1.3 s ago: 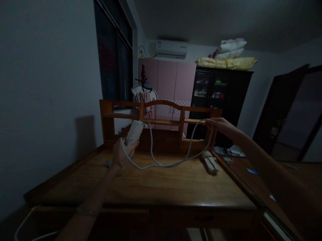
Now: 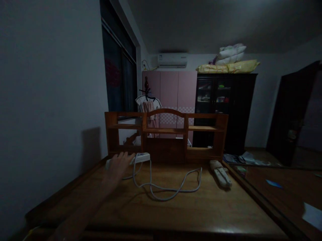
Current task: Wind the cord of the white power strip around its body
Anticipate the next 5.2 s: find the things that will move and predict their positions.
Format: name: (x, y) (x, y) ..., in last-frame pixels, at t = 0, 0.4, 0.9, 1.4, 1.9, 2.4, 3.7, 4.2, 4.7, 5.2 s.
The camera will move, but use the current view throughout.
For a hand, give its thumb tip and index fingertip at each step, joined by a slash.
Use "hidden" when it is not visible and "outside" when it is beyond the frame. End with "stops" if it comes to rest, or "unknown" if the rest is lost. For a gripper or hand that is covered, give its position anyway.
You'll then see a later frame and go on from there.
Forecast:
white power strip with cord: (129, 160) (152, 159) (157, 161) (145, 154) (117, 137) (133, 164) (145, 191) (142, 191) (161, 197) (160, 212)
left hand: (126, 160)/(135, 155) (148, 158)/(158, 154) (155, 160)/(169, 158) (139, 153)/(153, 147) (125, 142)/(119, 137) (141, 163)/(142, 156) (152, 202)/(153, 178) (153, 201)/(152, 184) unknown

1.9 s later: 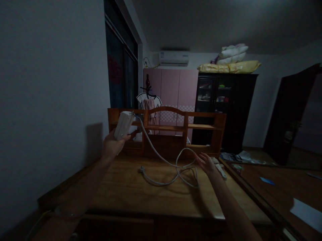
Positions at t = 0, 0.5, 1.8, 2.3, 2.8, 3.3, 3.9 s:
white power strip with cord: (122, 131) (137, 155) (148, 177) (145, 179) (162, 184) (161, 195) (161, 211)
left hand: (130, 136)/(124, 131) (144, 154)/(145, 149) (155, 187)/(155, 168) (155, 187)/(154, 173) unknown
right hand: (200, 153)/(201, 154) (212, 167)/(212, 153) (166, 188)/(163, 181) (164, 183)/(168, 187) (178, 163)/(177, 164) (173, 167)/(172, 170) (172, 186)/(161, 177)

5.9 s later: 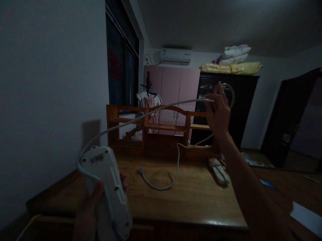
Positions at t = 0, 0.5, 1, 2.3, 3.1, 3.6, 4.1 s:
white power strip with cord: (108, 194) (114, 202) (142, 198) (167, 153) (160, 151) (169, 159) (178, 168)
right hand: (208, 103)/(205, 97) (185, 129)/(182, 128) (180, 159)/(176, 152) (176, 160)/(174, 160) (178, 164)/(175, 161) (179, 164)/(178, 162) (186, 159)/(186, 159)

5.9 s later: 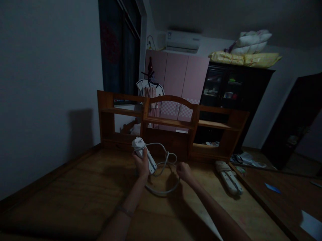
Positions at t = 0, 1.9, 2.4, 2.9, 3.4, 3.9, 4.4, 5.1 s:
white power strip with cord: (145, 156) (131, 156) (134, 156) (134, 156) (145, 157) (147, 156) (144, 155) (153, 156)
right hand: (181, 169)/(179, 169) (230, 153)/(234, 151) (201, 159)/(200, 157) (174, 170)/(172, 171) (200, 121)/(199, 119) (206, 111)/(206, 112) (195, 116)/(199, 112) (211, 117)/(211, 124)

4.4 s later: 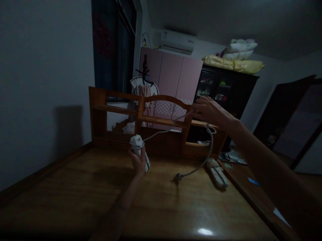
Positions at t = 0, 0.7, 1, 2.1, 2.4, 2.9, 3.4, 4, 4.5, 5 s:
white power strip with cord: (140, 153) (149, 154) (148, 156) (161, 164) (160, 158) (163, 163) (170, 172) (182, 182) stops
left hand: (144, 148)/(134, 146) (153, 151)/(144, 145) (148, 149)/(144, 147) (166, 156)/(163, 152) (164, 159)/(159, 149) (163, 165)/(168, 153) (179, 177)/(179, 168) (187, 192)/(186, 180) (186, 188)/(188, 177) (184, 183)/(190, 177)
right hand: (189, 116)/(193, 112) (204, 117)/(203, 123) (197, 137)/(195, 142) (179, 163)/(180, 164) (177, 167)/(178, 168) (174, 171)/(174, 172) (182, 165)/(185, 170) (186, 160)/(190, 170) (181, 159)/(188, 169) (181, 159)/(188, 169)

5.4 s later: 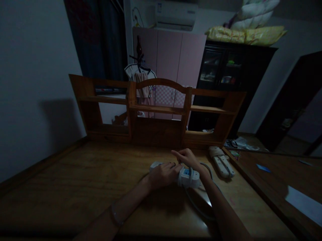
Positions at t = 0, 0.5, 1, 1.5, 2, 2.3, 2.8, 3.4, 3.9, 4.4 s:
white power strip with cord: (176, 175) (169, 168) (168, 166) (169, 167) (170, 164) (163, 157) (150, 148) (134, 152) stops
left hand: (177, 176)/(182, 166) (172, 169)/(175, 161) (175, 174)/(174, 157) (176, 176)/(174, 159) (175, 173)/(170, 159) (169, 163)/(163, 153) (156, 150)/(151, 144) (139, 143)/(140, 146) (139, 143)/(140, 144) unknown
right hand: (173, 152)/(179, 161) (180, 149)/(178, 157) (179, 149)/(177, 155) (178, 150)/(177, 156) (182, 147)/(175, 154) (180, 148)/(177, 145) (167, 188)/(172, 171) (195, 221)/(178, 213) (282, 159)/(253, 151) (238, 100)/(226, 108)

